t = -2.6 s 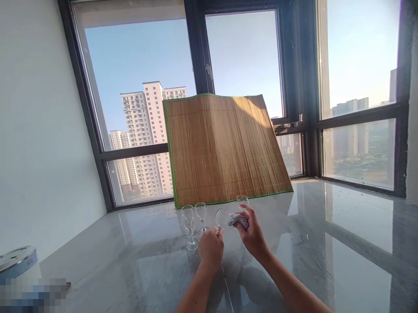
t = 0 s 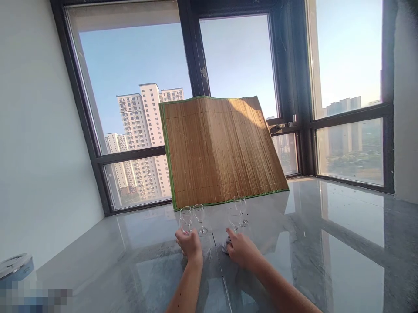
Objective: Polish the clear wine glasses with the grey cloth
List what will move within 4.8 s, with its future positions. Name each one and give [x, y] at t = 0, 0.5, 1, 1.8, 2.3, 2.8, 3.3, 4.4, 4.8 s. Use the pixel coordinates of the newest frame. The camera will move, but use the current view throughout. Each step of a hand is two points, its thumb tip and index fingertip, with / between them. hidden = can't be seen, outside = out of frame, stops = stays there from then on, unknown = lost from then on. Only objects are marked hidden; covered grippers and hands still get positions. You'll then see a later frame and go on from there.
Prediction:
grey cloth: [227, 246] [239, 236] [239, 233] [229, 229] [233, 226] [238, 223] [238, 228] [224, 249] [225, 248]
clear wine glass: [234, 226] [250, 221] stops
clear wine glass: [186, 229] [194, 226] [195, 226] [222, 231] [224, 229] [226, 226] [224, 227] [222, 226] [226, 223]
left hand: [192, 230]/[184, 228] [198, 229]/[192, 223] [200, 228]/[194, 221] [217, 243]/[225, 229] [219, 241]/[220, 220] [224, 240]/[223, 223] [231, 233]/[227, 222] [201, 230]/[204, 232] [208, 234]/[206, 231]
right hand: [232, 243]/[227, 232] [244, 232]/[241, 230] [242, 232]/[238, 221] [233, 233]/[225, 219] [236, 230]/[230, 218] [239, 224]/[236, 212] [239, 231]/[236, 223] [230, 254]/[218, 239] [232, 249]/[222, 235]

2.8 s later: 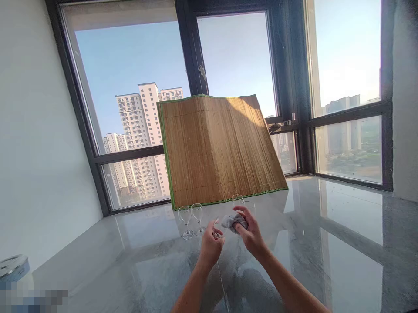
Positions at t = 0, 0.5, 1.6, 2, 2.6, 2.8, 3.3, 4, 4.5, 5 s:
grey cloth: [235, 222] [235, 227] [221, 248] [223, 248] [225, 240] [224, 240] [224, 234] stops
clear wine glass: [223, 225] [220, 226] [218, 225] [222, 222] [225, 219] [225, 218] [225, 214] [226, 211] stops
left hand: [222, 239]/[220, 222] [228, 232]/[224, 221] [199, 229]/[202, 232] [206, 233]/[204, 230] [206, 236]/[205, 231] [206, 236]/[205, 231] [206, 236]/[206, 232] [206, 233]/[207, 232] [204, 229]/[201, 226] [205, 229]/[206, 229]
right hand: [236, 223]/[233, 211] [236, 230]/[233, 222] [228, 253]/[215, 238] [229, 248]/[219, 234] [226, 239]/[219, 234] [227, 245]/[220, 233] [229, 238]/[222, 222] [225, 237]/[223, 225] [230, 236]/[223, 224] [232, 234]/[222, 223]

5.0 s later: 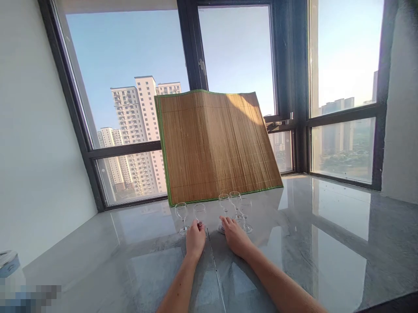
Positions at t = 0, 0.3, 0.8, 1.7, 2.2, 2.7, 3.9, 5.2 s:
grey cloth: [223, 229] [221, 226] [227, 219] [227, 222] [232, 215] [226, 229] [226, 232] [226, 226]
clear wine glass: [200, 218] [209, 219] [214, 225] [216, 224] [223, 229] [221, 230] [231, 217] [233, 216]
clear wine glass: [182, 217] [182, 217] [182, 217] [182, 217] [182, 217] [182, 217] hidden [207, 231]
left hand: [202, 225]/[203, 225] [202, 227]/[206, 228] [203, 229]/[210, 226] [206, 226]/[212, 227] [227, 231]/[226, 237] [197, 225]/[200, 219] unknown
right hand: [229, 230]/[219, 220] [225, 228]/[221, 219] [233, 222]/[228, 213] [231, 222]/[228, 209] [232, 215]/[238, 202] [225, 232]/[222, 220] [230, 235]/[224, 224] [225, 229]/[224, 212]

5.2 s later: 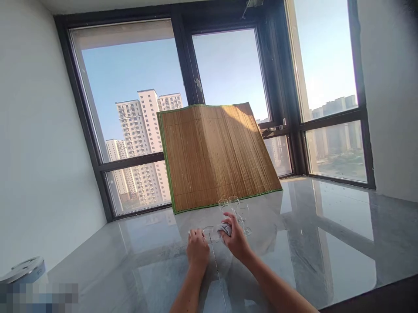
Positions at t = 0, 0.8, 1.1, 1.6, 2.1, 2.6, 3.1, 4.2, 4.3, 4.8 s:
grey cloth: [225, 229] [271, 219] [266, 222] [265, 223] [265, 224] [265, 225] [264, 226] [261, 227] [260, 231] [248, 236]
clear wine glass: [232, 218] [232, 218] [232, 218] [232, 218] [232, 218] [232, 218] [232, 218] [196, 229] [193, 231] [188, 231]
clear wine glass: [208, 235] [230, 242] [228, 240] [234, 232] [235, 230] [207, 226] [191, 223] stops
left hand: [201, 235]/[204, 237] [236, 240]/[233, 242] [233, 243]/[227, 234] [234, 249]/[239, 247] [243, 261]/[242, 243] [218, 246]/[217, 242] [208, 241]/[204, 234] [208, 267]/[208, 249] [202, 263]/[202, 250] [198, 261]/[199, 247]
right hand: [224, 232]/[223, 216] [269, 217]/[270, 207] [265, 224]/[263, 213] [265, 224]/[262, 214] [265, 224]/[263, 215] [264, 225]/[263, 214] [265, 225]/[263, 215] [264, 230]/[259, 224] [263, 234]/[257, 229] [254, 242]/[241, 231]

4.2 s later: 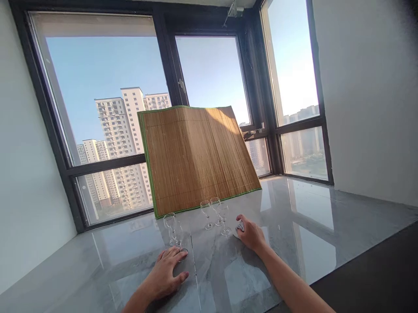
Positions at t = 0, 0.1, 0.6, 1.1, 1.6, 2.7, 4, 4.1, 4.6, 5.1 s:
grey cloth: [240, 227] [238, 231] [228, 237] [219, 238] [189, 246] [204, 232] [185, 252] [184, 252] [198, 243] [210, 235]
clear wine glass: [223, 219] [223, 219] [221, 222] [213, 225] [183, 231] [175, 227] stops
clear wine glass: [206, 215] [206, 215] [206, 215] [206, 215] [206, 215] [200, 218] [177, 238] stops
clear wine glass: [174, 235] [170, 238] [164, 238] [158, 241] stops
clear wine glass: [216, 211] [216, 211] [216, 211] [216, 211] [216, 211] [216, 211] [216, 211] [216, 211] [217, 212] [207, 220]
left hand: [186, 274]/[187, 255] [180, 270]/[182, 257] [176, 268]/[179, 254] [178, 269]/[180, 252] [179, 265]/[179, 250] [175, 266]/[175, 252] [176, 264]/[176, 251] [176, 263]/[175, 250] [174, 263]/[175, 251] [153, 251]/[154, 260]
right hand: [242, 230]/[238, 224] [240, 234]/[235, 229] [233, 243]/[221, 233] [226, 246]/[212, 236] [193, 252]/[183, 243] [207, 237]/[201, 229] [192, 256]/[178, 255] [190, 256]/[177, 254] [219, 230]/[214, 226] [215, 236]/[206, 233]

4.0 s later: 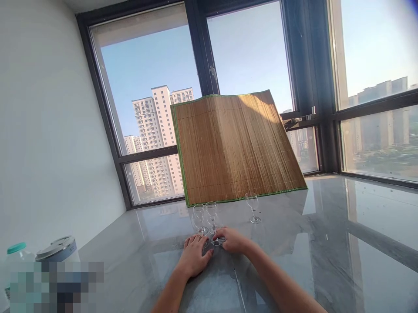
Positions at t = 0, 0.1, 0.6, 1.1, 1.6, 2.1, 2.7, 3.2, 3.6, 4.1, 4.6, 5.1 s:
grey cloth: [219, 241] [218, 241] [232, 235] [245, 229] [231, 256] [228, 251] [232, 245] [230, 244] [228, 242] [226, 241] [226, 243] [232, 234]
clear wine glass: [252, 208] [252, 208] [253, 207] [242, 213] [218, 239] [209, 242] stops
left hand: [212, 250]/[210, 239] [212, 250]/[209, 238] [210, 250]/[209, 238] [191, 234]/[191, 243] [199, 238]/[197, 247] [210, 248]/[206, 248] [210, 253]/[208, 257] [211, 250]/[208, 254] [212, 248]/[209, 252] stops
right hand: [227, 246]/[212, 242] [225, 246]/[211, 242] [256, 226]/[249, 221] [252, 232]/[240, 227] [239, 257]/[218, 256] [234, 254]/[219, 247] [232, 242]/[231, 231] [233, 246]/[225, 242] [223, 240]/[223, 241] [228, 242]/[226, 233] [230, 241]/[221, 229] [231, 254]/[220, 241]

